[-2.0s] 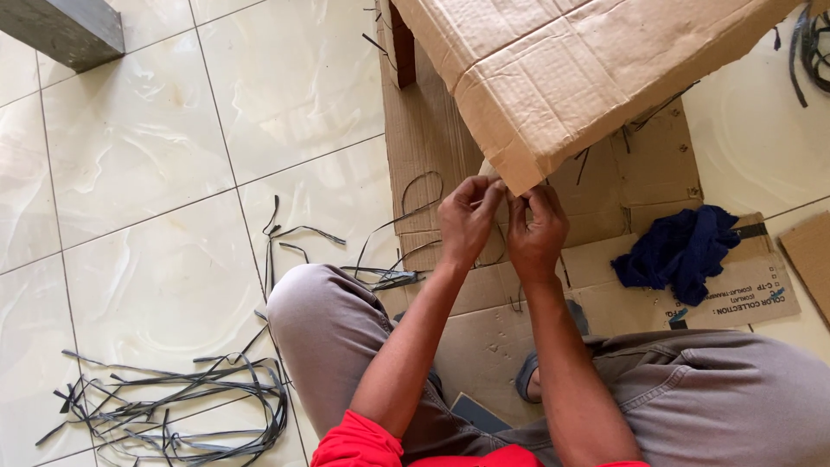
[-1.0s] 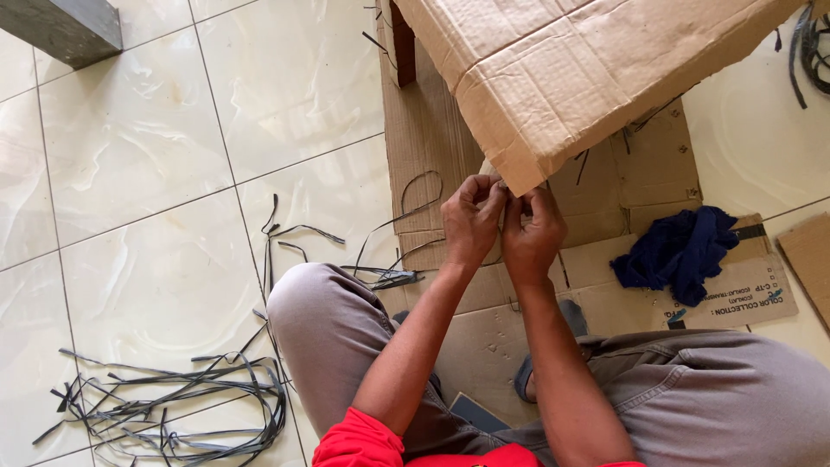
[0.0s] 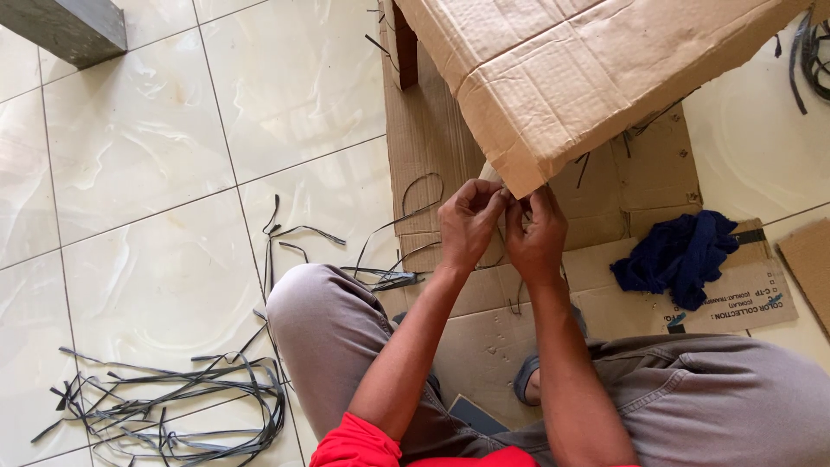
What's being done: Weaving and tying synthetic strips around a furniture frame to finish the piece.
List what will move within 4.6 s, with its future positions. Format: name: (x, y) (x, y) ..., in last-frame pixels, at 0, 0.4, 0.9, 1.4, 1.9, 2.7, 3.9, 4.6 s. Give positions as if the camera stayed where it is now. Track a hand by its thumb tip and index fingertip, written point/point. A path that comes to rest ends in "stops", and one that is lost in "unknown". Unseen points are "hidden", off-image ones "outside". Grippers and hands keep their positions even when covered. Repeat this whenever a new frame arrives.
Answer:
short black tie strip: (506, 193) (507, 192) (508, 191) (505, 186) (493, 181) (501, 184) (495, 188) (495, 188)
short black tie strip: (515, 305) (515, 305) (515, 305) (515, 305) (515, 305) hidden (527, 259) (473, 256)
left hand: (506, 194)/(504, 192) (506, 190)/(505, 189) (508, 183)/(507, 187) (499, 174)/(500, 178) (489, 170)/(493, 176) (504, 189)/(494, 189) (453, 215)/(450, 218) (471, 240)/(472, 241)
right hand: (515, 197)/(511, 192) (516, 196)/(513, 190) (521, 197)/(524, 200) (526, 197)/(529, 196) (522, 211)/(522, 215) (503, 258)/(507, 253) (510, 279)/(513, 272) (478, 260)/(472, 250)

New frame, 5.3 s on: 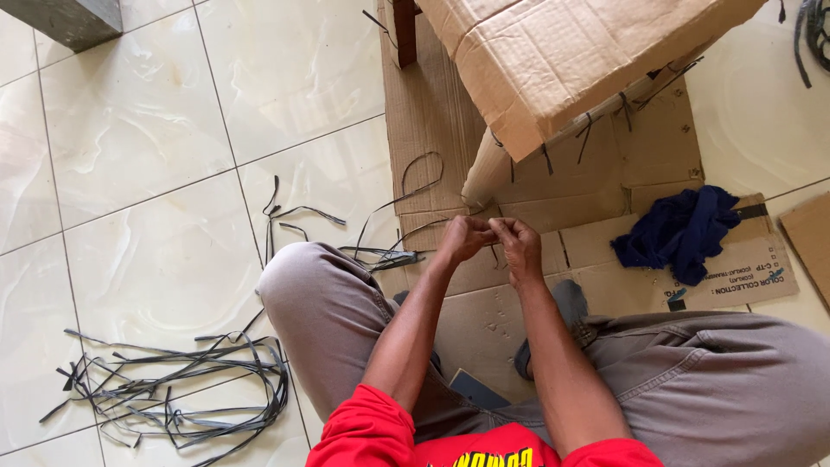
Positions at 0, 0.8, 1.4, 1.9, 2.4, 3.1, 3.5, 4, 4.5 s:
short black tie strip: (490, 235) (503, 180) (512, 161) (487, 155) (486, 196) (483, 191) (483, 190) stops
left hand: (497, 234)/(494, 235) (464, 160)/(466, 159) (481, 140)/(490, 134) (455, 159)/(453, 158) (474, 186)/(473, 186) (489, 198)/(487, 194) (487, 204)/(486, 197) stops
right hand: (494, 221)/(494, 222) (545, 175)/(544, 178) (522, 151)/(523, 144) (528, 163)/(525, 169) (502, 192)/(504, 200) (481, 213)/(483, 219) (494, 192)/(499, 195) (480, 190)/(486, 192) (483, 189)/(489, 193)

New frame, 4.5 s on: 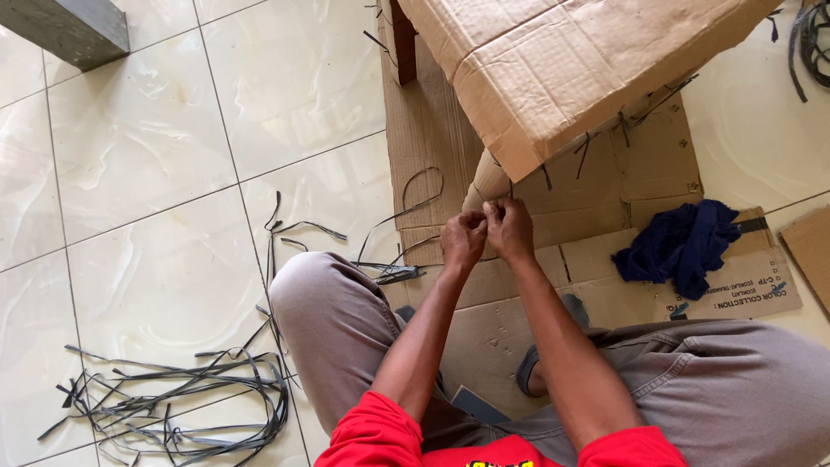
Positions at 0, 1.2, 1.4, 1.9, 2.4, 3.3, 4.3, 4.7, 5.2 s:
left hand: (485, 222)/(485, 218) (482, 200)/(482, 210) (477, 200)/(485, 209) (488, 207)/(486, 203) (489, 213)/(489, 204) (476, 201)/(478, 200) (481, 207)/(495, 206) (475, 207)/(486, 204) (472, 206)/(483, 203)
right hand: (485, 206)/(492, 209) (498, 212)/(493, 208) (494, 209)/(494, 211) (496, 208)/(496, 205) (498, 206)/(496, 205) (518, 189)/(520, 191) (510, 186)/(516, 187) (516, 193)/(517, 195) (501, 213)/(507, 216)

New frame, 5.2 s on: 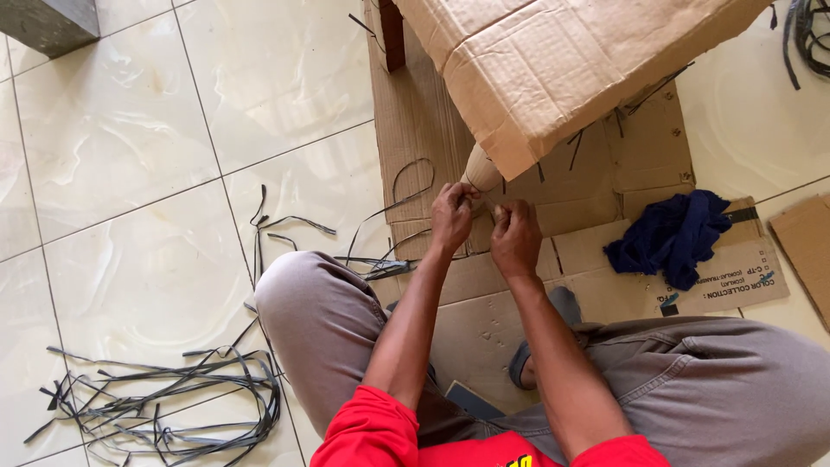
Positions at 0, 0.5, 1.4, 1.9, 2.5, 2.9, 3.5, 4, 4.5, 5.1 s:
left hand: (467, 201)/(478, 198) (470, 200)/(480, 198) (484, 209)/(486, 199) (483, 216)/(490, 209) (479, 212)/(483, 206) (477, 203)/(479, 199) (477, 190)/(482, 201) stops
right hand: (497, 209)/(502, 211) (508, 197)/(509, 201) (490, 214)/(488, 213) (488, 200)/(496, 203) (490, 200)/(489, 194) stops

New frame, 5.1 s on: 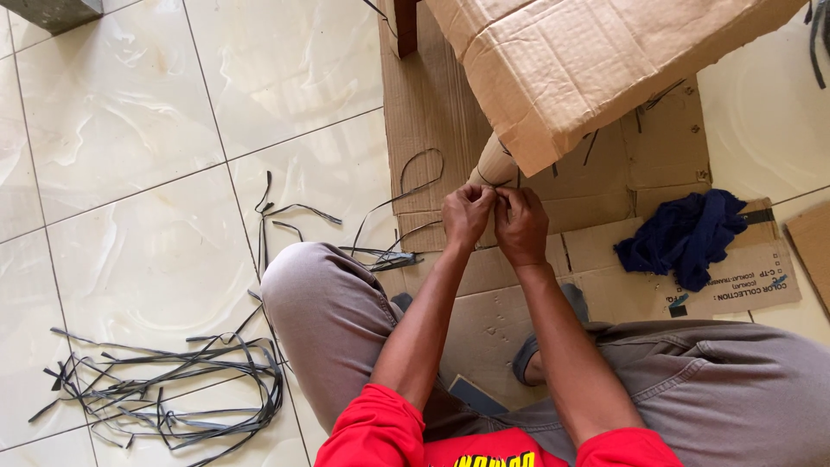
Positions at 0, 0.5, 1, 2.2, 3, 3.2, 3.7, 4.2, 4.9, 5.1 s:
left hand: (489, 191)/(490, 196) (490, 195)/(490, 189) (488, 192)/(489, 189) (501, 196)/(501, 192) (497, 194)/(496, 194) (499, 201)/(498, 200) (475, 275)/(476, 271) (433, 269)/(435, 265) (399, 266)/(389, 256) (405, 273)/(394, 262)
right hand: (500, 198)/(496, 190) (502, 196)/(500, 191) (501, 194)/(499, 191) (509, 206)/(514, 199) (498, 214)/(510, 213) (494, 227)/(501, 224) (492, 259)/(495, 257) (461, 264)/(462, 260) (418, 249)/(416, 244) (402, 247)/(392, 234)

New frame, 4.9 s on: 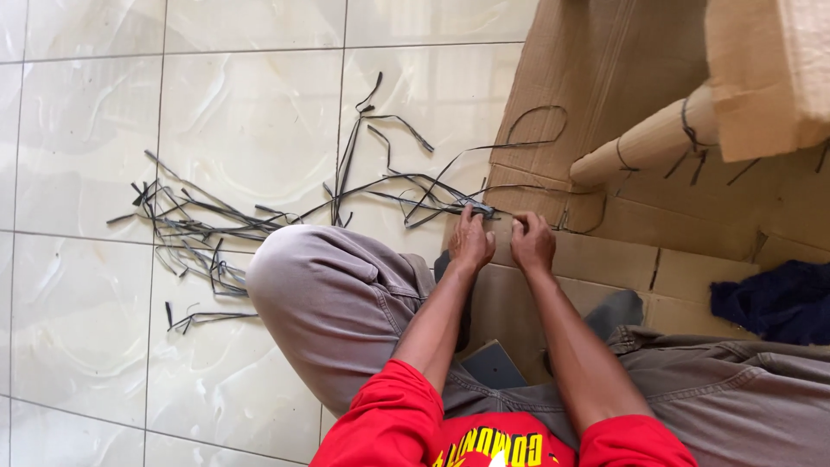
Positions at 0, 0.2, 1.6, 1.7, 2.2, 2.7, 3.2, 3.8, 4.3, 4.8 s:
short black tie strip: hidden hidden (476, 192) (476, 192) (495, 217) (521, 251) (562, 259) (594, 268) (615, 238) (613, 191)
left hand: (489, 234)/(480, 219) (489, 242)/(479, 225) (500, 250)/(487, 226) (497, 244)/(488, 221) (487, 205)/(493, 203) (509, 209)/(514, 211) (562, 236)/(560, 233) (596, 276)/(594, 274) (598, 230)/(597, 210) (598, 170)/(619, 155)
right hand: (516, 223)/(515, 217) (500, 216)/(495, 198) (485, 189)/(484, 187) (483, 192)/(485, 188) (504, 233)/(506, 236) (536, 278)/(538, 279) (571, 292)/(569, 285) (603, 265)/(603, 264) (639, 239)/(643, 243) (637, 189)/(633, 191)

